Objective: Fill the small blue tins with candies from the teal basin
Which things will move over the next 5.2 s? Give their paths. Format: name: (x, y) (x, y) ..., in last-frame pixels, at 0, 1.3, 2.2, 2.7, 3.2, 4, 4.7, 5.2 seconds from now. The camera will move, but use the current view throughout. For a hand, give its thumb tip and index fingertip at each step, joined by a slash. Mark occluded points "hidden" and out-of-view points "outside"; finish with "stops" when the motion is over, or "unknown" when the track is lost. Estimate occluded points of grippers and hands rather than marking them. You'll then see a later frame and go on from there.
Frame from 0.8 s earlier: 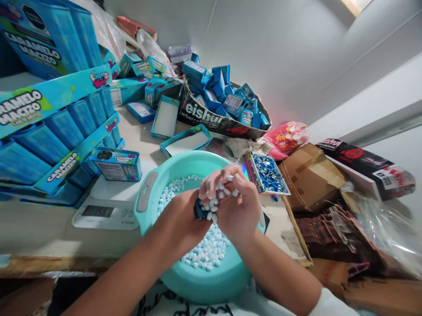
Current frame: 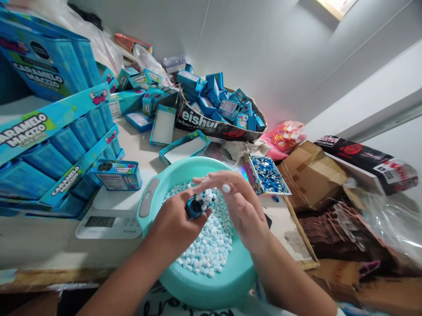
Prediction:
small blue candy tin: (196, 205) (194, 206) (193, 193) (197, 199) (201, 213) (204, 209) (206, 204) (215, 201)
handful of white and blue candies: hidden hidden hidden (206, 237) (210, 191) (206, 199) (204, 204) hidden
left hand: (209, 206)/(207, 189) (203, 210)/(201, 189) (204, 199)/(190, 173) (207, 210)/(194, 179) (212, 220)/(212, 211) unknown
right hand: (232, 191)/(210, 178) (202, 200)/(195, 205) (204, 260)/(198, 228) (197, 247)/(196, 252) (214, 172)/(212, 179) (218, 191)/(203, 187) (206, 210)/(201, 193) (213, 205)/(210, 190)

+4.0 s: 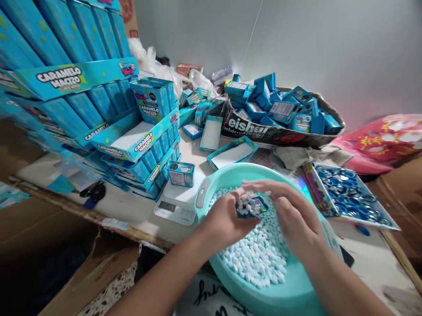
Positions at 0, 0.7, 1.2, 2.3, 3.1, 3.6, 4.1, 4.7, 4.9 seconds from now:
small blue candy tin: (253, 212) (256, 208) (266, 206) (278, 184) (274, 186) stops
small blue candy tin: (181, 174) (181, 174) (181, 174) (216, 169) (182, 175) stops
right hand: (273, 196)/(256, 189) (255, 214)/(250, 197) (263, 210)/(260, 195) (288, 186)/(285, 180) (280, 189)/(280, 182) (277, 190)/(279, 180) (277, 190)/(278, 182) stops

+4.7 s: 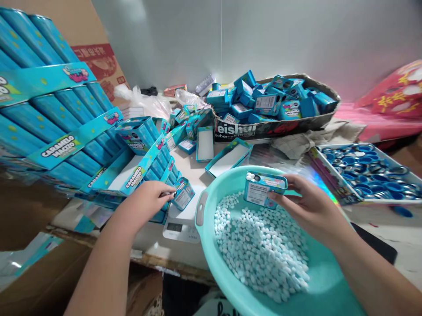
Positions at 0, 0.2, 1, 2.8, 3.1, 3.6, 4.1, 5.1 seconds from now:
small blue candy tin: (264, 190) (264, 190) (260, 193) (261, 195) (257, 195) (255, 193) (253, 203) (259, 188)
left hand: (174, 193)/(179, 193) (176, 193)/(180, 194) (179, 190)/(180, 193) (253, 288)/(259, 274) (246, 281)/(249, 271) (246, 237)/(243, 231) (244, 231)/(240, 206) (186, 199)/(165, 185)
right hand: (271, 191)/(272, 185) (271, 193)/(271, 185) (267, 195)/(267, 187) (267, 197)/(268, 186) (264, 196)/(263, 187) (260, 198)/(261, 185) (255, 207)/(243, 188) (267, 190)/(267, 179)

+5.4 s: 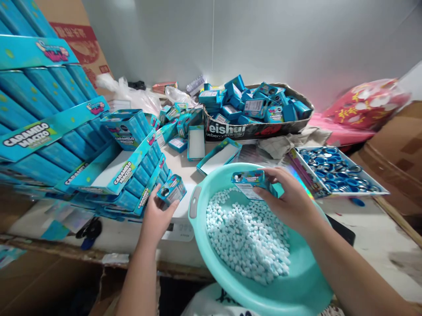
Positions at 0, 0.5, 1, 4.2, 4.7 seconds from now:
small blue candy tin: (171, 190) (192, 183) (189, 186) (170, 195) (170, 195)
left hand: (177, 197)/(163, 184) (188, 197)/(205, 182) (186, 199)/(197, 187) unknown

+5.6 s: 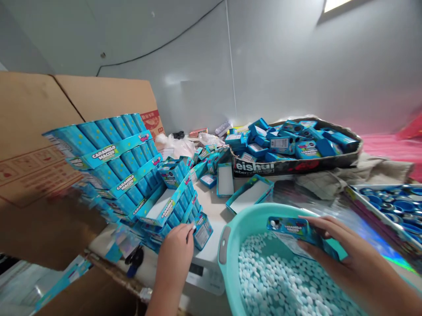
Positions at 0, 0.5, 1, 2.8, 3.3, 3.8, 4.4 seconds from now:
small blue candy tin: (292, 234) (298, 237) (292, 234) hidden hidden hidden (269, 230)
small blue candy tin: (202, 231) (202, 231) (202, 231) (195, 250) (181, 207) (171, 178) (174, 181)
left hand: (190, 229)/(194, 225) (189, 229)/(190, 218) outside (197, 245)/(184, 240) (172, 168)/(160, 173) (173, 170)/(164, 173) (179, 175)/(172, 179)

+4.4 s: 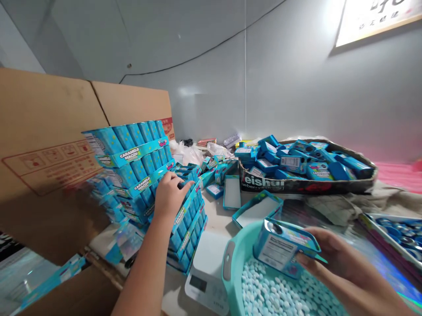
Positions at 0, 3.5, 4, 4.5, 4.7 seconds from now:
small blue candy tin: (284, 248) (209, 236) (209, 236) (209, 236) (205, 237)
small blue candy tin: (184, 186) (174, 184) (177, 187) stops
left hand: (192, 181)/(185, 184) (182, 189)/(174, 174) (162, 275)/(137, 263) (170, 272)/(153, 260) (171, 272)/(158, 260)

